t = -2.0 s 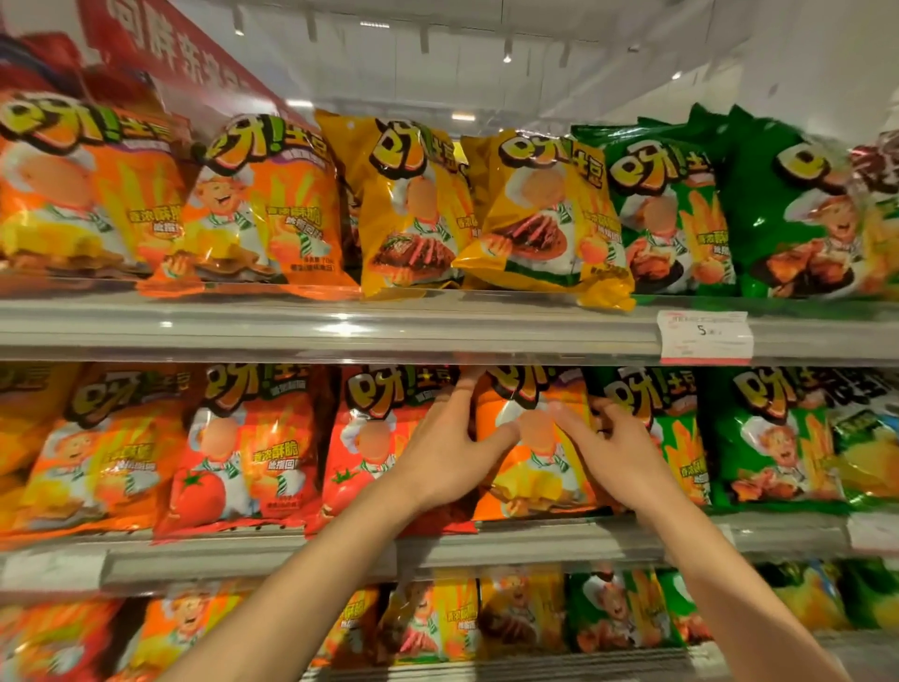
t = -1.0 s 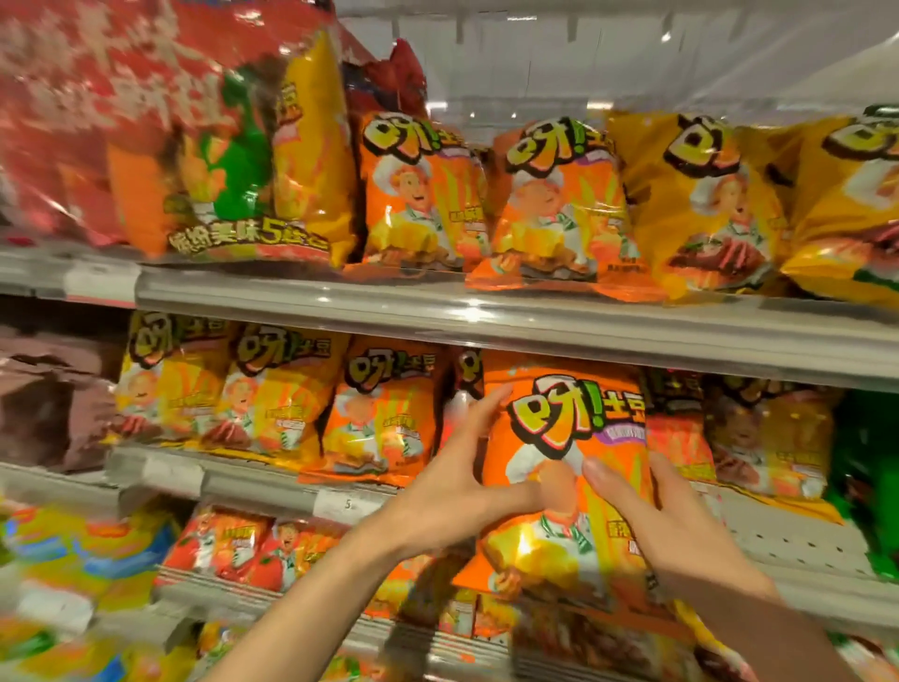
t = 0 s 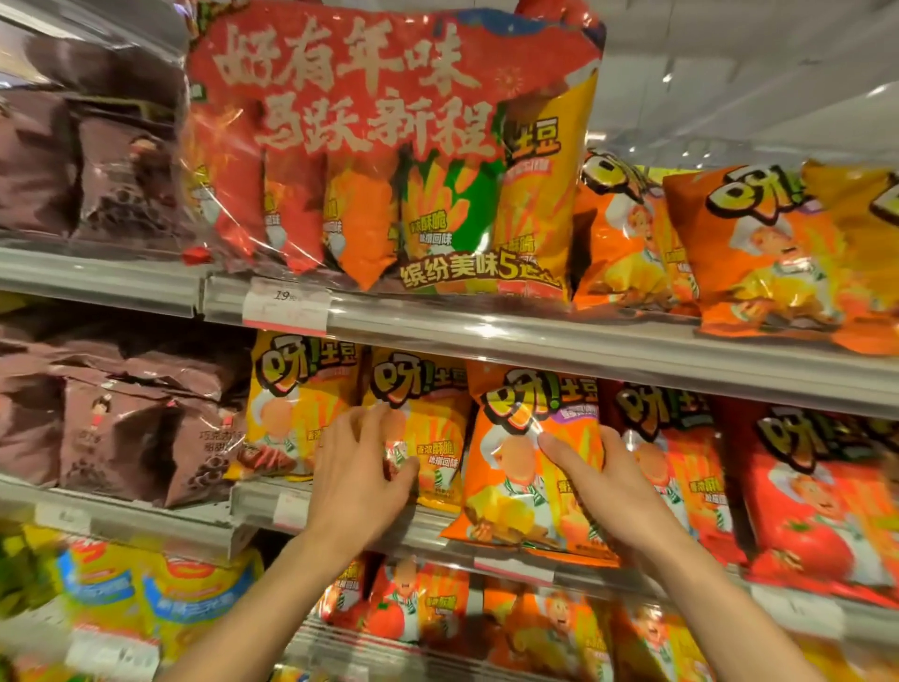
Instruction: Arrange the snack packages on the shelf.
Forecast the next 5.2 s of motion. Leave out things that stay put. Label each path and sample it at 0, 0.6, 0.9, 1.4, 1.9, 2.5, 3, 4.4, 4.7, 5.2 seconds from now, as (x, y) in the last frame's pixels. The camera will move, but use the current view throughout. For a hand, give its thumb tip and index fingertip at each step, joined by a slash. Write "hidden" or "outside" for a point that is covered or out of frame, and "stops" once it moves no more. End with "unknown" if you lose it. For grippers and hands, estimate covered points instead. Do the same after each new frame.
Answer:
orange potato snack bag: (534, 461) (742, 490) (816, 503) (870, 518) (747, 490) (661, 471) stops
red tomato snack bag: (674, 467) (667, 468) (663, 469) (692, 474) (589, 463) (521, 456) (517, 469) (96, 404) (72, 408) (206, 418)
yellow steak snack bag: (298, 405) (298, 405) (298, 405) (298, 405) (298, 405) (298, 405) (298, 405) (284, 392) (261, 398) (360, 426)
left hand: (417, 457)/(387, 406) (640, 462)/(622, 405) (705, 489)/(648, 418) (687, 440)/(654, 398) (573, 439)/(554, 395) (502, 450)/(483, 399) (493, 477)/(471, 424) (39, 416)/(30, 374) (13, 427)/outside (157, 420)/(151, 381)
right hand: (549, 431)/(584, 413) (754, 448)/(756, 442) (832, 466)/(845, 458) (890, 481)/(874, 463) (763, 450)/(783, 444) (665, 468)/(680, 446) (542, 476)/(574, 405) (220, 405)/(307, 369) (195, 411)/(278, 352) (308, 454)/(375, 371)

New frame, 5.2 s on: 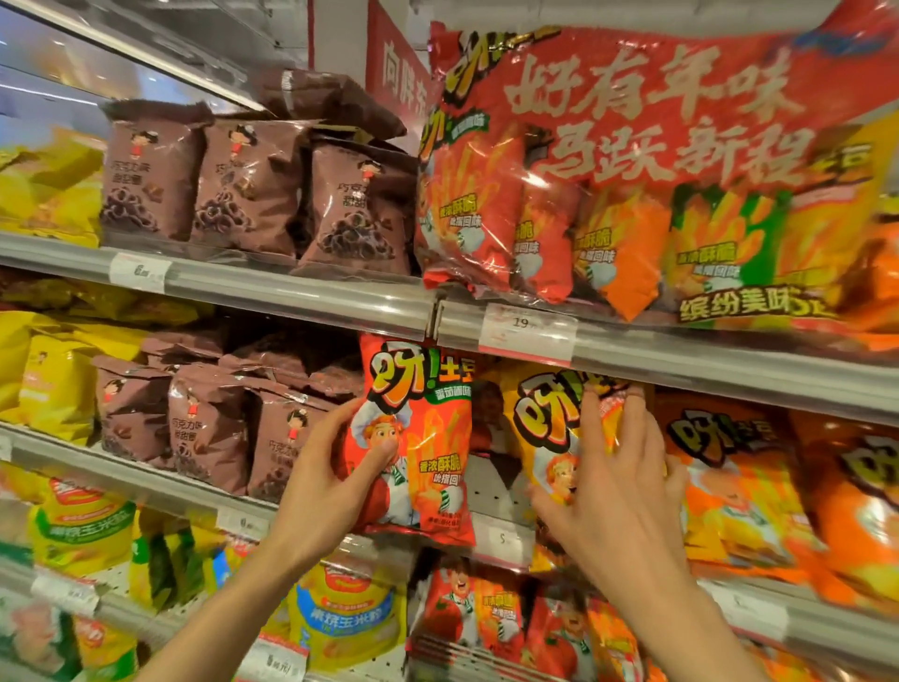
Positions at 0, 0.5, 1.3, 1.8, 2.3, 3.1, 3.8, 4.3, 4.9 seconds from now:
red tomato snack bag: (414, 439) (477, 426) (459, 429) stops
yellow steak snack bag: (576, 457) (678, 486) (597, 487) (673, 545) outside outside outside outside outside
left hand: (392, 442)/(374, 400) (461, 411)/(446, 379) (575, 461)/(550, 436) (708, 521)/(639, 465) outside outside outside outside outside
right hand: (530, 483)/(597, 401) (615, 491)/(713, 412) (573, 536)/(664, 419) (753, 522)/(764, 474) outside outside outside outside outside

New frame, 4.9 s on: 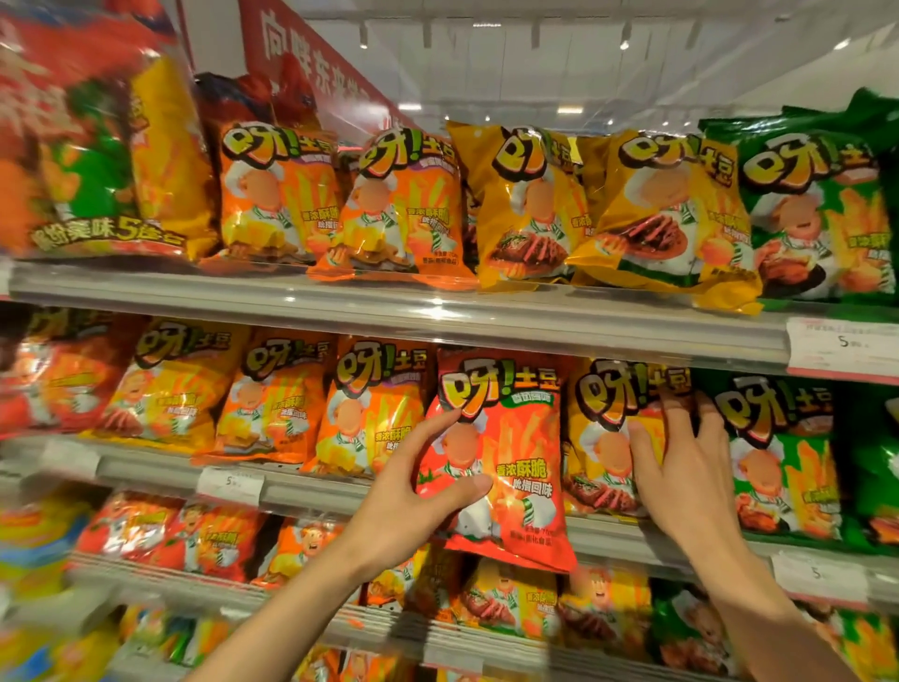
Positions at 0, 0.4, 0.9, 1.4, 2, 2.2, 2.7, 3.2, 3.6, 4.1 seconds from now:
orange potato snack bag: (372, 411) (375, 409) (378, 407) (386, 407) (406, 413) stops
red tomato snack bag: (499, 457) (373, 445) (224, 406) (201, 399) (91, 388) (54, 389) (11, 396) (5, 398) (99, 383) (182, 385)
yellow steak snack bag: (622, 439) (653, 445) stops
yellow steak snack bag: (171, 382) (171, 382) (171, 382) (171, 382) (171, 382) (171, 382) (187, 383) (170, 372) (235, 389) (268, 401)
left hand: (486, 479)/(463, 410) (343, 475)/(323, 404) (171, 433)/(170, 371) (148, 419)/(150, 358) (27, 412)/(29, 355) (0, 416)/outside outside outside (62, 399)/(52, 346) (141, 393)/(153, 362)
right hand: (641, 428)/(663, 408) (552, 425)/(573, 399) (340, 390)/(414, 374) (339, 393)/(413, 378) (196, 375)/(231, 364) (159, 373)/(223, 389) (147, 374)/(221, 359) (147, 346)/(207, 348) (231, 359)/(286, 341) (276, 379)/(323, 361)

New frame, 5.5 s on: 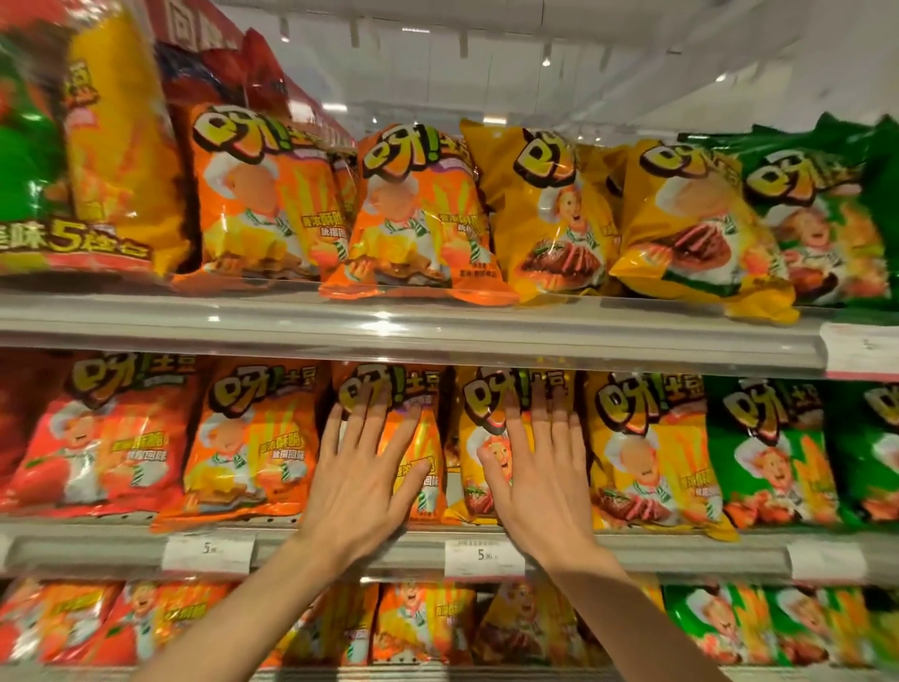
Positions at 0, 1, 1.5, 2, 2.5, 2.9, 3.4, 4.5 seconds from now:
red tomato snack bag: (14, 415) (14, 415) (86, 434) (80, 438) (73, 437) (55, 435) (31, 437) outside
yellow steak snack bag: (513, 447) (491, 443) stops
left hand: (423, 459)/(411, 413) (5, 459)/(6, 422) outside outside outside outside outside (61, 436)/(76, 384)
right hand: (489, 447)/(515, 411) (184, 487)/(201, 467) outside outside outside outside/(18, 361) outside (123, 435)/(183, 383)

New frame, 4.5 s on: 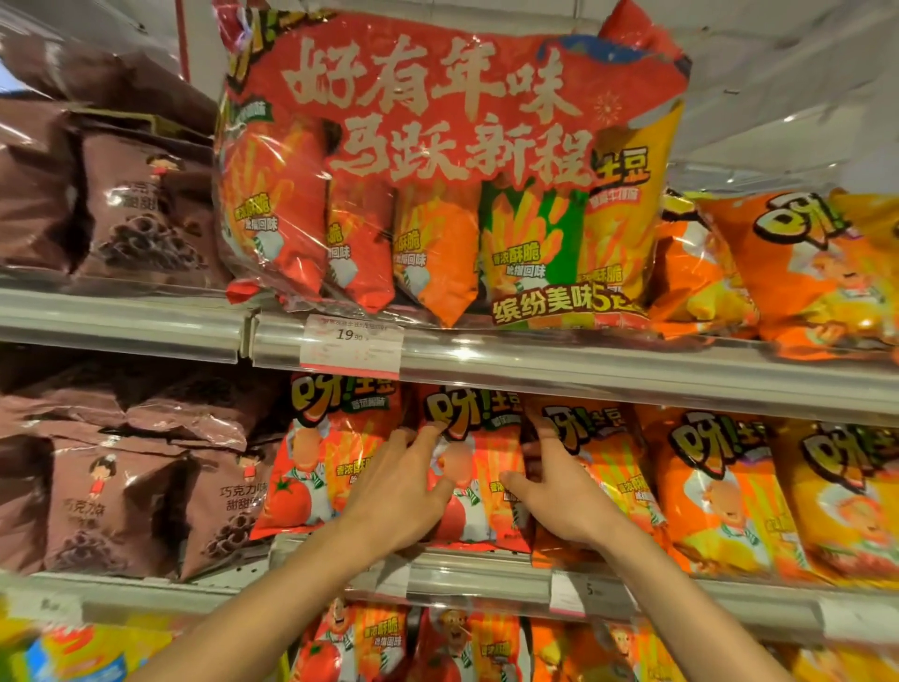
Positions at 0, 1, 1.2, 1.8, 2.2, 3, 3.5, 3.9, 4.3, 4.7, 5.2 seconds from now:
red tomato snack bag: (334, 453) (346, 453) (356, 458) (350, 456) (331, 457) stops
red tomato snack bag: (475, 468) (468, 469) (473, 467) (463, 467) (456, 462) (456, 462) (456, 462) (459, 464) (462, 467) (459, 467) (451, 468)
orange potato snack bag: (597, 471) (597, 471) (597, 471) (597, 471) (580, 483) (590, 483) (588, 481) (580, 479) (587, 479) (590, 483) (601, 482)
left hand: (457, 468)/(445, 418) (359, 431)/(349, 393) (370, 438)/(367, 386) (375, 439)/(367, 400) (565, 479)/(556, 435) (600, 480)/(587, 445) (590, 489)/(569, 421) (535, 454)/(534, 423) (509, 455)/(486, 411) (506, 458)/(486, 411) (616, 455)/(590, 426)
right hand: (501, 471)/(525, 421) (428, 456)/(451, 430) (420, 459)/(444, 438) (442, 440)/(462, 417) (628, 459)/(635, 441) (615, 494)/(621, 415) (626, 498)/(630, 427) (618, 461)/(627, 424) (553, 469)/(570, 460) (545, 465)/(566, 459) (680, 444)/(691, 435)

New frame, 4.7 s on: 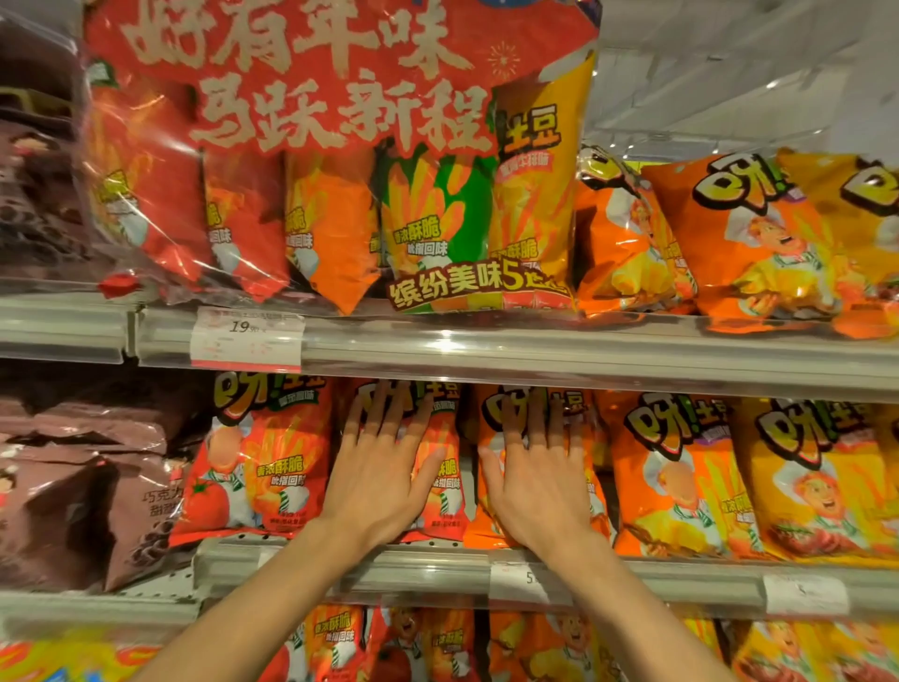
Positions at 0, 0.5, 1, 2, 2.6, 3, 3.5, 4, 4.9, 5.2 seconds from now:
orange potato snack bag: (681, 475) (670, 470) (653, 478) (661, 475) (651, 475) (659, 472) stops
yellow steak snack bag: (818, 481) (818, 481) (818, 481) (818, 481) (818, 481) (818, 481) (766, 476) (754, 478) (740, 475) (734, 475)
left hand: (442, 448)/(425, 399) (547, 441)/(527, 411) (688, 458)/(657, 408) (662, 436)/(628, 416) (586, 452)/(552, 429) (585, 448)/(556, 412) (836, 478)/(789, 410) (853, 486)/(789, 412) (735, 460)/(692, 425) (733, 460)/(690, 416)
right hand: (487, 452)/(513, 444) (620, 426)/(635, 415) (718, 467)/(718, 410) (717, 471)/(727, 403) (626, 456)/(633, 432) (655, 443)/(649, 412) (883, 451)/(876, 415) (876, 491)/(856, 426) (807, 473)/(786, 452) (793, 464)/(772, 445)

